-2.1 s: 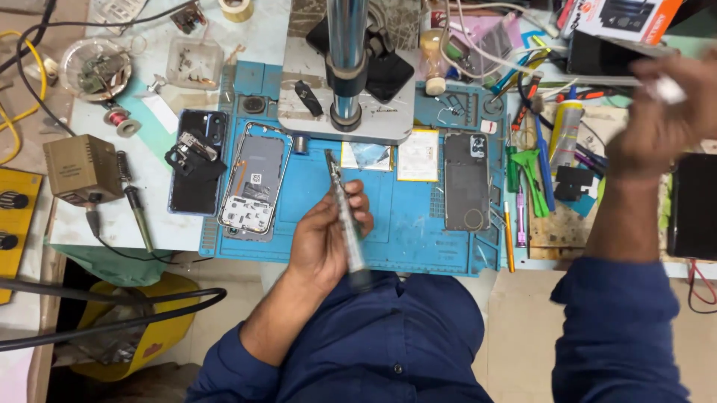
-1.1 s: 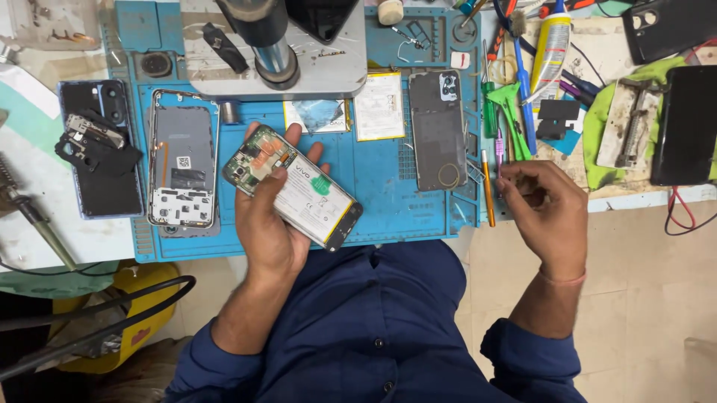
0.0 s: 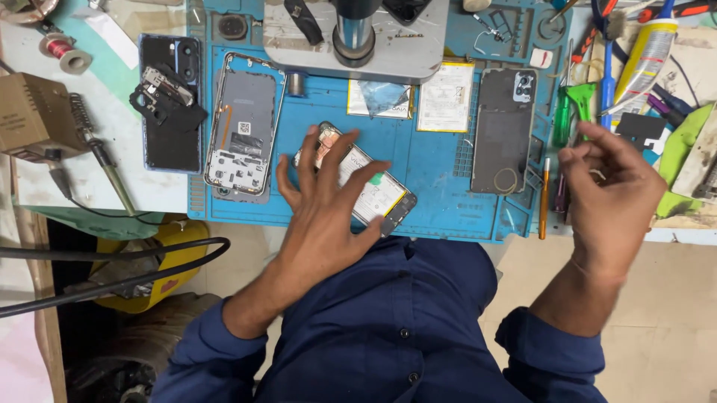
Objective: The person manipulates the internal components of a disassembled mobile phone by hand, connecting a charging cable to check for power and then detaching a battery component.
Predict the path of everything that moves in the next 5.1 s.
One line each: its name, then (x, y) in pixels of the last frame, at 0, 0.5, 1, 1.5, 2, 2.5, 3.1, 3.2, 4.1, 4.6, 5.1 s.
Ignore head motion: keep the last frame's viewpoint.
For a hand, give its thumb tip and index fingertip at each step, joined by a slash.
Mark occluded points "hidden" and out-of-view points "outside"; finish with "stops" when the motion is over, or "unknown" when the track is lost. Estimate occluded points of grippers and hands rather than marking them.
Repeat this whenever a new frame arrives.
opened phone with exposed battery: (358, 179) (361, 179) (361, 189) (385, 212) (394, 228) (393, 235) (392, 234) (390, 234) stops
small thin metal pick: (576, 141) (476, 201) (436, 221) (444, 231) hidden hidden hidden hidden hidden hidden hidden
left hand: (380, 225)/(384, 173) (384, 245)/(412, 181) (370, 249)/(411, 170) (395, 237)/(427, 184) (426, 259)/(440, 225) (423, 256)/(436, 231) (424, 250)/(428, 223) stops
right hand: (565, 156)/(579, 136) (489, 210)/(491, 195) (443, 244)/(442, 229) (454, 252)/(460, 242) (445, 245)/(467, 241) (429, 256)/(452, 250) (407, 245)/(423, 242) (410, 250)/(427, 243) (412, 251)/(429, 245) (419, 250)/(433, 245) (412, 258)/(429, 255)

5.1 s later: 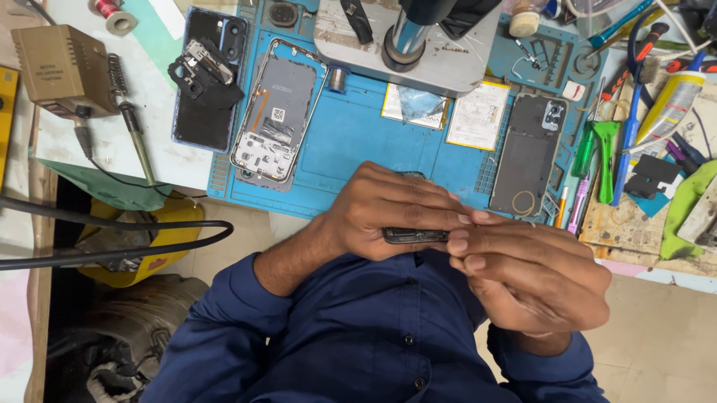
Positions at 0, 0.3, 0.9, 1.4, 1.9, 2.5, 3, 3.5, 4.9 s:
opened phone with exposed battery: (417, 228) (419, 229) (422, 231) (425, 233) (431, 232) (400, 185) (410, 183) (408, 185) (389, 164)
small thin metal pick: hidden hidden hidden hidden hidden (459, 236) (444, 239) (443, 239) (456, 189)
left hand: (449, 249)/(461, 223) (451, 250)/(465, 225) (453, 252)/(466, 226) (460, 250)/(472, 233) (443, 254)/(490, 230) (414, 269)/(464, 204) (422, 255)/(464, 215) (417, 253)/(459, 219) (436, 216)/(449, 164)
right hand: (453, 254)/(472, 253) (454, 251)/(471, 253) (459, 247)/(473, 242) (459, 253)/(477, 264) (478, 259)/(497, 263) (465, 248)/(470, 237) (451, 250)/(451, 238) (449, 247)/(447, 236) (462, 200)/(463, 190)

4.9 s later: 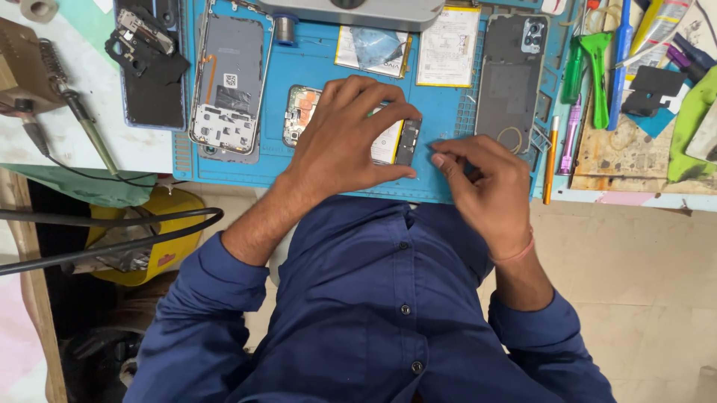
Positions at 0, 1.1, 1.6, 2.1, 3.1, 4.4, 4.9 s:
left hand: (411, 179)/(415, 119) (413, 174)/(413, 121) (416, 175)/(411, 123) (418, 175)/(411, 128) (412, 177)/(408, 131) stops

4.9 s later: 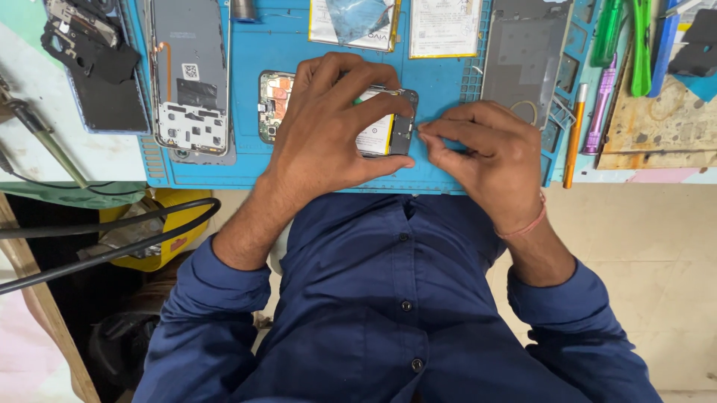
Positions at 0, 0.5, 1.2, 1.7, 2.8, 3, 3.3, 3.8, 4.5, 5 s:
opened phone with exposed battery: (338, 114) (338, 115) (338, 116) (336, 119) (328, 140) (331, 144) (322, 148) (303, 150) (341, 136) (340, 121)
small thin metal pick: (417, 129) (417, 131) (415, 133) (416, 129) (435, 129) (441, 132) (438, 132) (440, 133) (441, 131) (435, 141)
left hand: (409, 170)/(403, 115) (407, 169)/(404, 114) (410, 171)/(404, 115) (408, 172)/(402, 117) (394, 213)/(384, 114) (382, 219)/(383, 124) (363, 216)/(365, 131) (333, 219)/(339, 127) (382, 202)/(400, 139) (402, 178)/(418, 121)
right hand: (426, 140)/(427, 125) (426, 139)/(427, 126) (422, 142)/(425, 128) (426, 142)/(425, 128) (441, 135)/(443, 121) (444, 138)/(446, 122) (444, 137)/(447, 123) (445, 138)/(448, 124) (448, 143)/(453, 131) (444, 145)/(445, 135)

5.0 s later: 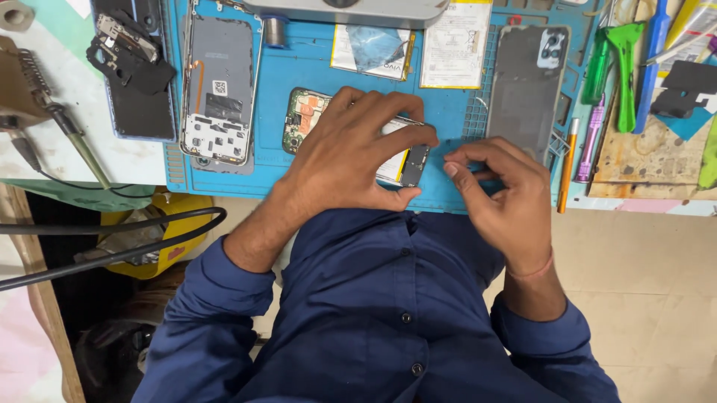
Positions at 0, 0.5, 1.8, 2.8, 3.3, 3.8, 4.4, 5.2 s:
small thin metal pick: (444, 160) hidden (433, 170) (429, 168) stops
dark grey phone back cover: (527, 95) (524, 110) stops
left hand: (412, 193)/(430, 142) (409, 191)/(429, 141) (413, 204)/(428, 148) (411, 198)/(423, 148) (406, 204)/(425, 147) (413, 200)/(422, 147) (408, 201)/(412, 152) (412, 203)/(404, 152)
right hand: (452, 164)/(453, 156) (492, 172)/(490, 164) (446, 179)/(442, 165) (437, 174)/(434, 165) stops

